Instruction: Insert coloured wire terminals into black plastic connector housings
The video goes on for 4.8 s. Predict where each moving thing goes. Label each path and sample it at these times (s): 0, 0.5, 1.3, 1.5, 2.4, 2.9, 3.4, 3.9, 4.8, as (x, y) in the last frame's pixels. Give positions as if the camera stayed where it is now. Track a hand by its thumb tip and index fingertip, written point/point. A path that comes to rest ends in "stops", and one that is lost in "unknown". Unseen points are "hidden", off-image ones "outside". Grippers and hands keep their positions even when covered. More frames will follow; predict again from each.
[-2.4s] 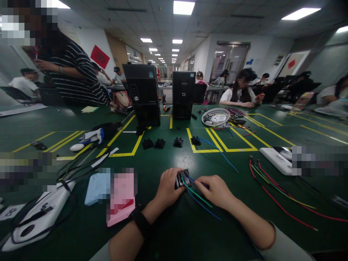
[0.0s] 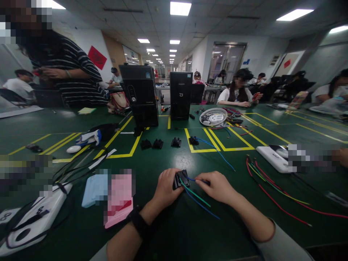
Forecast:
right hand: (198, 182)/(195, 184) (194, 188)/(188, 188) (195, 185)/(191, 186) (197, 182)/(195, 184) (192, 185)/(187, 185) (197, 181)/(195, 184) (196, 185)/(192, 186) (193, 186)/(188, 185) (197, 185)/(194, 187)

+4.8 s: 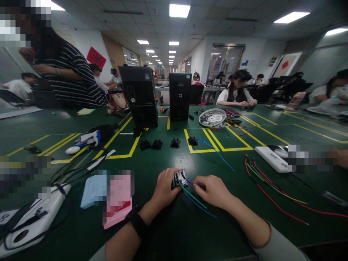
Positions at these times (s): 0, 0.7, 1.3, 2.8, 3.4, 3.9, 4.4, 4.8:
right hand: (195, 184)/(193, 187) (195, 186)/(192, 186) (194, 187)/(190, 187) (196, 184)/(192, 185) (191, 188)/(186, 187) (196, 180)/(192, 180) (190, 191)/(187, 190) (195, 183)/(192, 184)

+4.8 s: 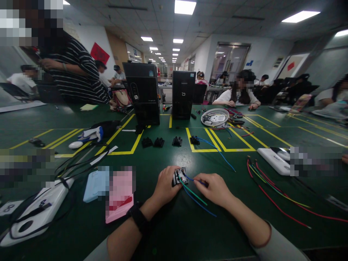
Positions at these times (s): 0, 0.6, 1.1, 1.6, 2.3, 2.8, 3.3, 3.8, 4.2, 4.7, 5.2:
right hand: (196, 182)/(193, 183) (194, 185)/(190, 185) (195, 182)/(190, 182) (198, 181)/(196, 183) (199, 183)/(196, 184) (194, 189)/(188, 187) (199, 180)/(196, 182) (197, 185)/(195, 186) (194, 187)/(190, 186) (196, 182)/(192, 181) (198, 180)/(194, 179)

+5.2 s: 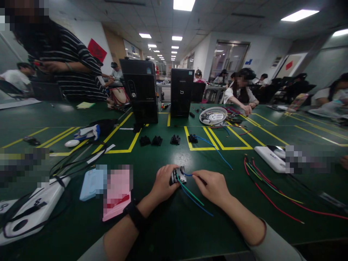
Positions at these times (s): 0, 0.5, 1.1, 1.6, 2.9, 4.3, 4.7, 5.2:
blue wire with terminal: (193, 175) (194, 177) (194, 180) (192, 183) (193, 175) (192, 183) (193, 178) (192, 182)
right hand: (195, 178)/(192, 177) (197, 179)/(194, 179) (195, 182)/(192, 182) (192, 186)/(187, 185) (197, 177)/(192, 172) (190, 186)/(186, 185) (192, 180)/(188, 178) (192, 183)/(187, 182)

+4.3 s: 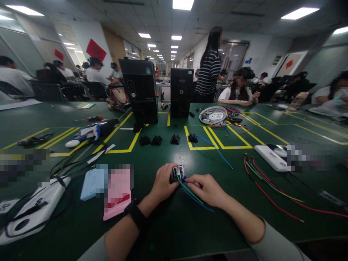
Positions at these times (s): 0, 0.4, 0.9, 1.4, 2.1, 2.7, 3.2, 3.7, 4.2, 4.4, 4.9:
blue wire with terminal: (191, 182) (192, 177) (191, 181) (192, 173) (191, 178) (191, 183) (191, 174) (191, 177) stops
right hand: (189, 186)/(185, 185) (191, 179)/(187, 178) (191, 182)/(186, 181) (194, 175)/(190, 173) (191, 180)/(186, 178) (191, 186)/(185, 184) (194, 178)/(188, 176) (193, 180)/(188, 178) (191, 185)/(188, 181) (191, 184)/(188, 181) (190, 180)/(188, 181)

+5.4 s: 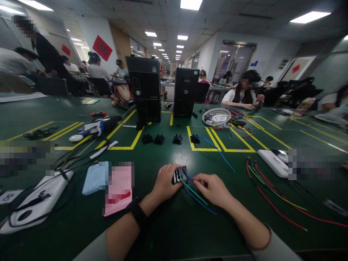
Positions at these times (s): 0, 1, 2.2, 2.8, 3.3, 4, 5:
right hand: (195, 181)/(192, 182) (192, 185)/(189, 187) (198, 178)/(194, 179) (196, 180)/(193, 183) (193, 185)/(193, 191) stops

